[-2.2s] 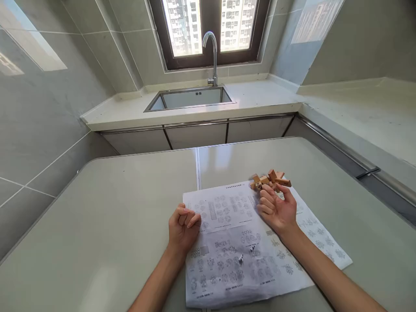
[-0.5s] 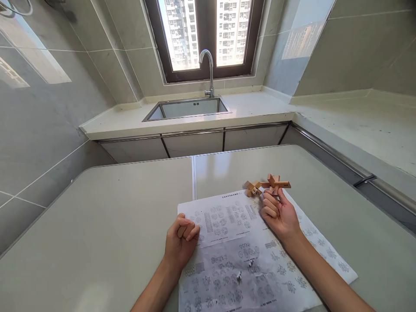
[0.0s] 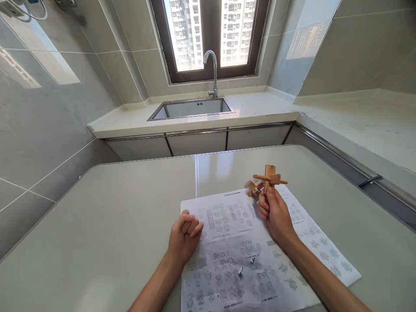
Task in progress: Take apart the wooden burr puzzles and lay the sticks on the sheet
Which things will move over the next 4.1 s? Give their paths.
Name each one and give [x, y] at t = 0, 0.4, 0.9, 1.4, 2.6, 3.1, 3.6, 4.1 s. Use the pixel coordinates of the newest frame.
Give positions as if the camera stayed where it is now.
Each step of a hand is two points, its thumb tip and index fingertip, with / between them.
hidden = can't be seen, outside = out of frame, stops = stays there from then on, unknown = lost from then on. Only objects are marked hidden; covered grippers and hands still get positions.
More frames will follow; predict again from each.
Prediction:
flat brown wooden stick with side notch: [270, 179] [223, 209] [214, 223] [214, 217] [209, 221] [207, 224] [216, 227] [216, 233]
flat brown wooden stick with closed slot: [274, 179] [230, 214] [220, 228] [219, 225] [214, 233] [213, 235] [216, 221] [217, 226]
flat brown wooden stick with side notch: [269, 178] [232, 212] [224, 224] [223, 219] [222, 222] [221, 225] [219, 222] [215, 224]
left hand: [195, 218]/[179, 227] [219, 229]/[210, 230] [231, 253]/[215, 206] [223, 243]/[214, 204] [225, 240]/[219, 207] [224, 246]/[221, 212] [230, 247]/[210, 201] [230, 243]/[217, 206]
right hand: [267, 188]/[267, 197] [234, 221]/[234, 226] [229, 231]/[223, 239] [225, 230]/[231, 241] [223, 235]/[224, 245] [222, 236]/[220, 244] [221, 230]/[225, 244] [220, 237]/[228, 250]

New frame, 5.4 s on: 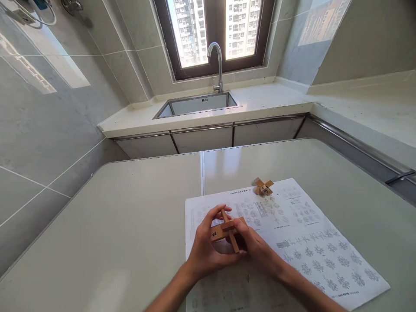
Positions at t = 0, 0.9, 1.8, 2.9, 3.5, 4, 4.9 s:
flat brown wooden stick with side notch: [231, 234] [219, 215] [224, 222] [204, 207] [205, 213] [202, 206] [202, 206]
flat brown wooden stick with closed slot: [221, 231] [212, 221] [211, 221] [230, 209] [230, 209] [226, 223] [211, 223]
flat brown wooden stick with side notch: [228, 226] [224, 224] [226, 231] [233, 210] [234, 211] [230, 221] [226, 225]
left hand: [244, 256]/[227, 206] [220, 230]/[218, 202] [228, 251]/[219, 201] [213, 211]/[200, 194] [208, 217]/[204, 201] [208, 211]/[223, 204] [210, 212]/[215, 204]
right hand: [233, 217]/[219, 233] [225, 230]/[235, 245] [228, 239]/[238, 252] [241, 211]/[253, 228] [242, 209]/[252, 226] [240, 220]/[254, 240] [235, 221]/[247, 242]

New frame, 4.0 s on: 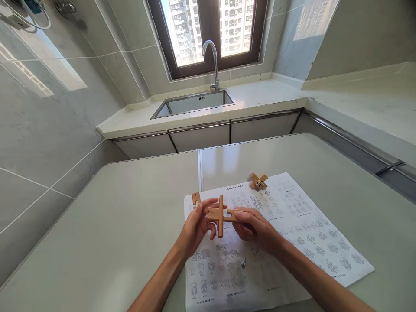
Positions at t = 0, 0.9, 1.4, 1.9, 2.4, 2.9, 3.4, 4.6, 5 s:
flat brown wooden stick with side notch: [196, 199] [196, 199] [196, 199] [196, 199] [196, 199] [196, 199] [207, 205] hidden hidden
flat brown wooden stick with closed slot: [221, 217] [207, 217] [204, 215] [196, 206] [189, 204] [192, 205] hidden hidden hidden
flat brown wooden stick with side notch: [225, 215] [219, 217] [219, 215] [222, 204] [226, 202] [224, 207] [224, 206] [207, 203] [210, 201]
left hand: [203, 205]/[218, 200] [206, 207]/[211, 200] [205, 207]/[209, 198] [197, 199]/[197, 187] [187, 197]/[188, 187] [193, 203]/[197, 190] [210, 211]/[212, 195] [210, 211]/[207, 195] [213, 211]/[211, 192]
right hand: [233, 213]/[247, 231] [229, 215]/[241, 233] [231, 212]/[245, 231] [232, 206]/[241, 223] [232, 205]/[231, 208] [231, 210]/[232, 211] [230, 213]/[230, 209] [228, 220]/[222, 215] [229, 222]/[222, 216]

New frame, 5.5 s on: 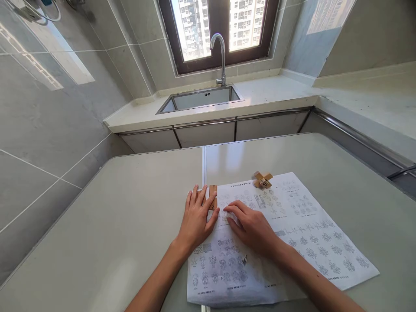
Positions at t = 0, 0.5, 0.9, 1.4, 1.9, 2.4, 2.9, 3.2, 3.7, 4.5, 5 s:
pale notched wooden block: [262, 180] [262, 180] [262, 180] [262, 180] [264, 180] [240, 195] [225, 217] [226, 221] [228, 224] [233, 225] [226, 217]
pale notched wooden block: hidden hidden hidden hidden hidden [238, 199] [224, 211] [225, 215] [227, 214] [229, 215] [221, 205]
pale notched wooden block: hidden hidden hidden hidden hidden [242, 199] [228, 213] [232, 221] stops
left hand: [217, 209]/[218, 192] [218, 208]/[214, 202] [220, 209]/[220, 201] [236, 238]/[237, 242] [235, 235]/[237, 239] [230, 220]/[222, 205] [231, 235]/[230, 205] [234, 244]/[234, 209] [237, 243]/[233, 211] [241, 243]/[230, 210] [235, 228]/[225, 203]
right hand: [231, 217]/[224, 212] [231, 216]/[224, 211] [232, 212]/[227, 211] [254, 189]/[260, 182] [257, 189]/[263, 177] [252, 191]/[249, 202] [231, 220]/[226, 219] [228, 231]/[239, 243] [226, 229]/[235, 235] [233, 225]/[230, 222] [226, 228]/[222, 213]

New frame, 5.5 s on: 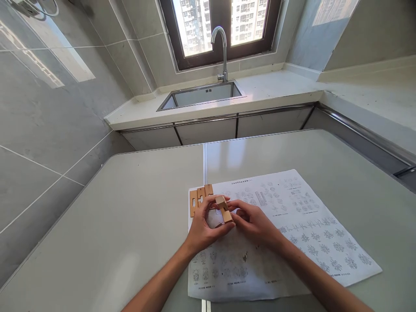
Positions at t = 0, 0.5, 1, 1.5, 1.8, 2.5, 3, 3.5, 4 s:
pale notched wooden block: [226, 214] [224, 213] [224, 213] [212, 197] [212, 202] [221, 216] [221, 212] [220, 203] [219, 199]
pale notched wooden block: [221, 202] [222, 201] [226, 203] [220, 223] [222, 219] [229, 227] [229, 220] [228, 206] [228, 202]
pale notched wooden block: [231, 212] [229, 207] [240, 210] [223, 229] [224, 226] [237, 231] [238, 223] [238, 209] [238, 202]
left hand: [234, 225]/[226, 200] [230, 223]/[227, 200] [230, 222]/[221, 196] [216, 207]/[212, 187] [214, 213]/[215, 191] [219, 228]/[226, 206] [220, 226]/[227, 199] [220, 213]/[222, 192] [221, 212]/[224, 204]
right hand: [229, 213]/[223, 211] [232, 209]/[228, 215] [241, 206]/[246, 219] [231, 231]/[229, 228] [233, 225]/[233, 225] [232, 243]/[222, 211] [233, 231]/[224, 205] [234, 214]/[226, 198] [234, 208]/[238, 195]

